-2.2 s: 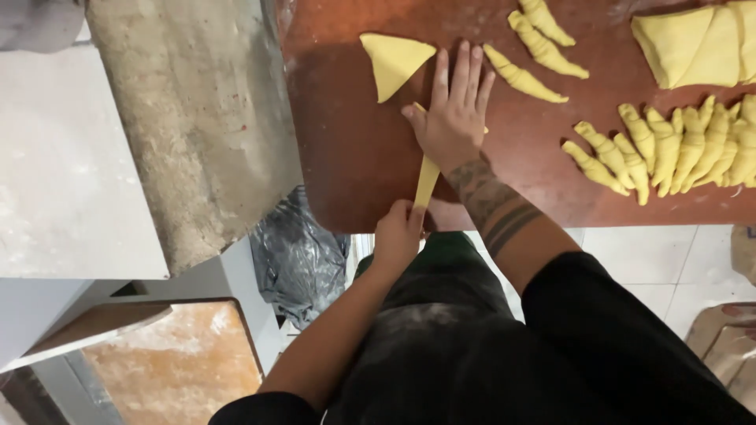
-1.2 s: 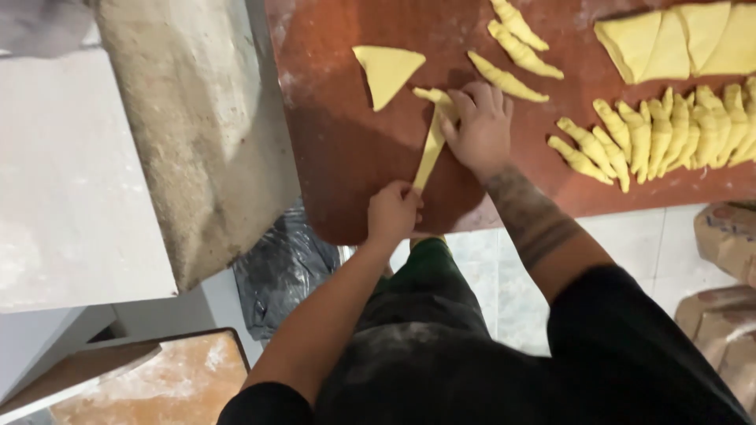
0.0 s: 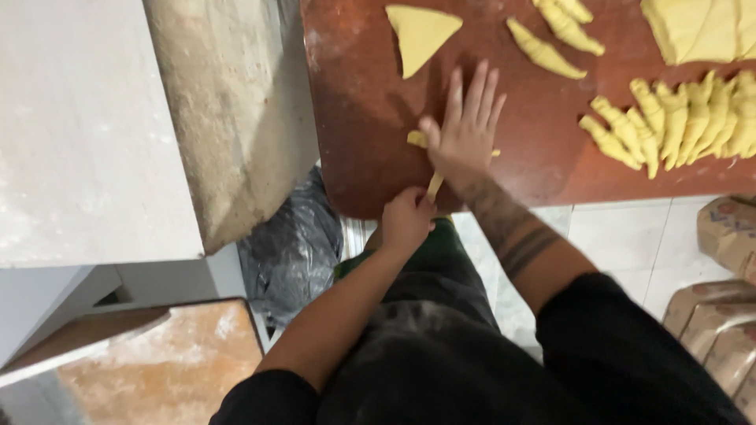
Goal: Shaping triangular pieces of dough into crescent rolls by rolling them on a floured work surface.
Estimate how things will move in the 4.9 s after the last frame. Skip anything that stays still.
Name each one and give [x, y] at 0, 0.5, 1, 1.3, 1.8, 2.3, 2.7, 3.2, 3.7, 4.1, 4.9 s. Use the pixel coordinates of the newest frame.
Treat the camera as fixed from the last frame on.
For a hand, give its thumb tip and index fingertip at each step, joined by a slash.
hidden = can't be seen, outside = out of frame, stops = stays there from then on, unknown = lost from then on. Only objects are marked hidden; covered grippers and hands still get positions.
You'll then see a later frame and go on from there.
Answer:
yellow dough piece: [446, 149] [429, 184] [464, 116] [457, 122] [445, 172] [545, 101] [637, 61] [644, 62] stops
yellow dough piece: [419, 33] [419, 33] [419, 33] [419, 33] [419, 33] [419, 33] [423, 27] [498, 74] [523, 89] [559, 81] [543, 142]
yellow dough piece: [419, 33] [419, 33] [419, 33] [419, 33] [419, 33] [419, 33] [423, 27] [495, 74] [520, 90] [462, 63] [420, 38]
left hand: [428, 197]/[427, 197] [426, 194]/[429, 209] [462, 142]/[456, 139] [452, 149]/[457, 161] [388, 227]/[387, 222] [397, 165]/[393, 159] [422, 44]/[381, 30] [491, 77]/[490, 62] [504, 88]/[506, 73] [436, 59]/[436, 45] [558, 165]/[548, 151]
right hand: [418, 120]/[457, 69] [444, 162]/[457, 118] [476, 129]/[483, 111] [452, 58]/[477, 33] [423, 197]/[458, 151] [550, 127]/[559, 129] [591, 67]/[592, 54] [502, 76]/[494, 73] [536, 84]/[523, 90] [569, 86]/[564, 85] [562, 124]/[549, 144]

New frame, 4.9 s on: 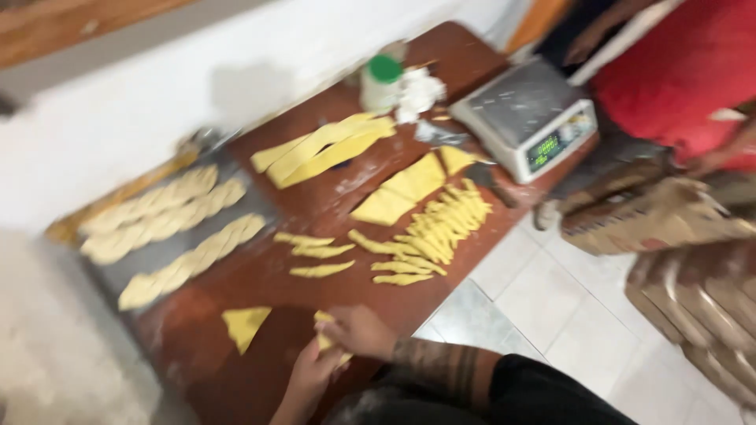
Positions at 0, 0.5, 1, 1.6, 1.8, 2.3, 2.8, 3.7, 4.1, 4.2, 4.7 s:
yellow dough piece: [327, 333] [335, 352] [327, 338] [312, 349] [308, 354] [312, 343] [311, 341] [309, 333] [307, 338] [306, 342] [309, 363]
left hand: [343, 339]/[345, 329] [323, 390]/[332, 403] [314, 403]/[324, 401] [323, 420]/[331, 419] [324, 420]/outside [289, 330]/[285, 322] [282, 329]/[284, 336] [297, 361]/[287, 350] [325, 379]/[312, 386] [326, 381]/[316, 388] [322, 420]/[329, 421]
right hand: [320, 322]/[333, 330] [325, 317]/[348, 326] [318, 299]/[334, 307] [285, 330]/[301, 320] [276, 346]/[286, 319] [325, 321]/[327, 310] [332, 315]/[328, 311] [336, 317]/[332, 301] [287, 306]/[285, 287] [274, 306]/[276, 280] [269, 347]/[278, 304]

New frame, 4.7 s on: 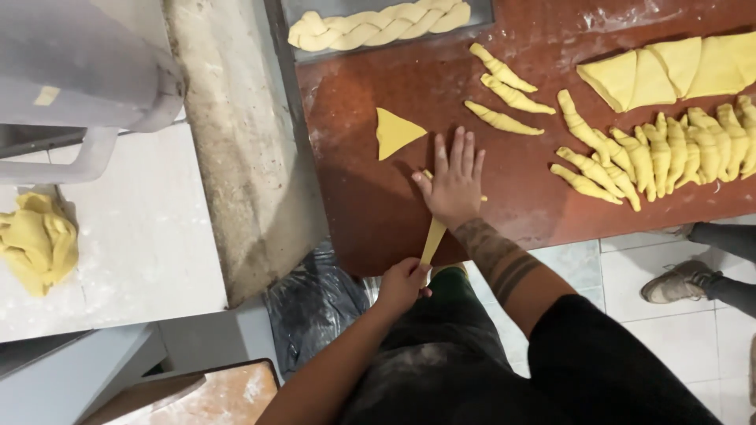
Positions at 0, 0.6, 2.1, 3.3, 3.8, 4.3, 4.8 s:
yellow dough piece: [443, 210] [441, 214] [448, 210] [454, 177] [450, 208] [437, 232] [420, 233]
left hand: [426, 265]/[429, 268] [421, 270]/[424, 270] [428, 251]/[427, 251] [445, 204]/[448, 214] [423, 245]/[422, 251] [372, 287]/[372, 282] [378, 282]/[376, 275]
right hand: [413, 171]/[442, 132] [439, 186]/[453, 163] [410, 190]/[443, 154] [460, 157]/[472, 147] [409, 214]/[433, 175] [401, 256]/[427, 214] [417, 247]/[427, 230]

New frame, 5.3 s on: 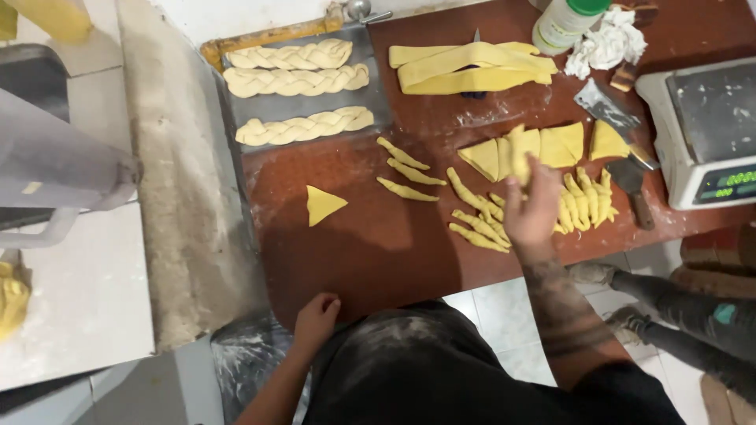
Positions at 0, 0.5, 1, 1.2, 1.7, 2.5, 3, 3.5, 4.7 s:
yellow dough piece: [520, 156] [480, 188] stops
yellow dough piece: [323, 204] [325, 199] [406, 224] [394, 227] [368, 270] [353, 292] [379, 277] [364, 276] [375, 265]
left hand: [337, 299]/[335, 296] [326, 208]/[305, 205] [399, 227]/[403, 208] [386, 224]/[383, 201] [365, 277]/[364, 240] [360, 302]/[358, 301] unknown
right hand: [502, 184]/[519, 159] [479, 268]/[478, 260] [423, 226]/[416, 204] [406, 228]/[400, 218] [376, 277]/[377, 257] [351, 265]/[364, 283] [381, 239]/[401, 262] [366, 244]/[384, 257] [380, 236]/[393, 239]

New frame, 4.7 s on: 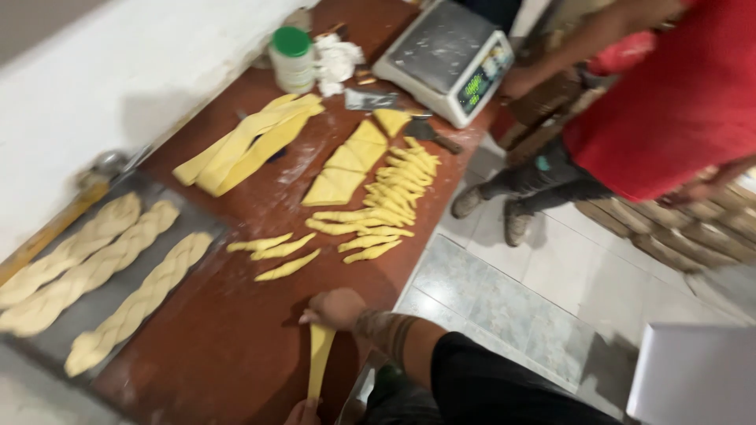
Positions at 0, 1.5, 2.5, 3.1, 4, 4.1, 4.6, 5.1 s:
yellow dough piece: [320, 348] [291, 343] [284, 347] [300, 375] [267, 331] [274, 347] [270, 356] [268, 334]
left hand: [311, 395]/[322, 400] [266, 346]/[263, 348] [310, 380]/[301, 388] [320, 403]/[331, 407] [298, 379]/[306, 381] [298, 386]/[306, 390] [298, 402]/[307, 400] [287, 387]/[296, 384]
right hand: [301, 322]/[315, 314] [305, 315]/[298, 311] [237, 323]/[238, 295] [249, 365]/[249, 320] [220, 313]/[222, 281] [223, 336]/[225, 295] [252, 370]/[248, 330] [261, 341]/[258, 315]

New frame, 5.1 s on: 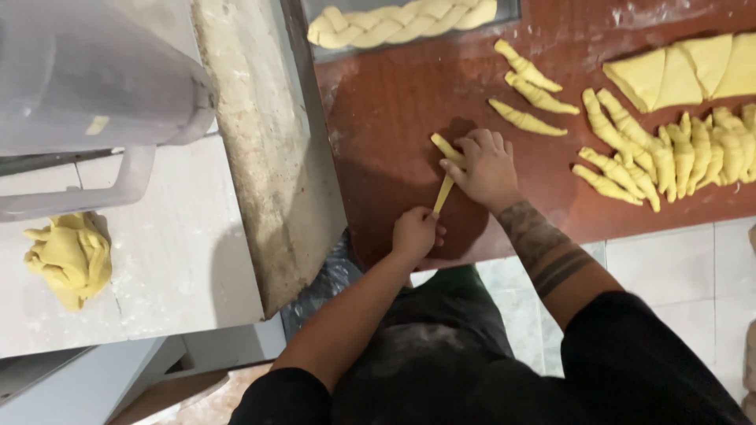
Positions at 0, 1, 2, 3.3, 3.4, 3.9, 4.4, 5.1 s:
yellow dough piece: [455, 159] [425, 205] [574, 177] hidden hidden hidden hidden hidden
yellow dough triangle stack: [637, 78] [637, 78] [637, 78] [534, 110] [523, 117] [482, 170] [483, 198] [471, 184]
left hand: [433, 215]/[437, 218] [405, 248]/[400, 242] [420, 227]/[414, 223] [552, 113]/[535, 110] [546, 116]/[530, 109] [474, 160]/[483, 158] [458, 204]/[475, 194] [440, 176]/[436, 169]
right hand: [444, 159]/[459, 135] [398, 192]/[432, 152] [577, 196]/[588, 173] [550, 131]/[554, 99] [543, 126]/[552, 108] [510, 161]/[516, 158] [475, 227]/[504, 155] [480, 197]/[483, 185]

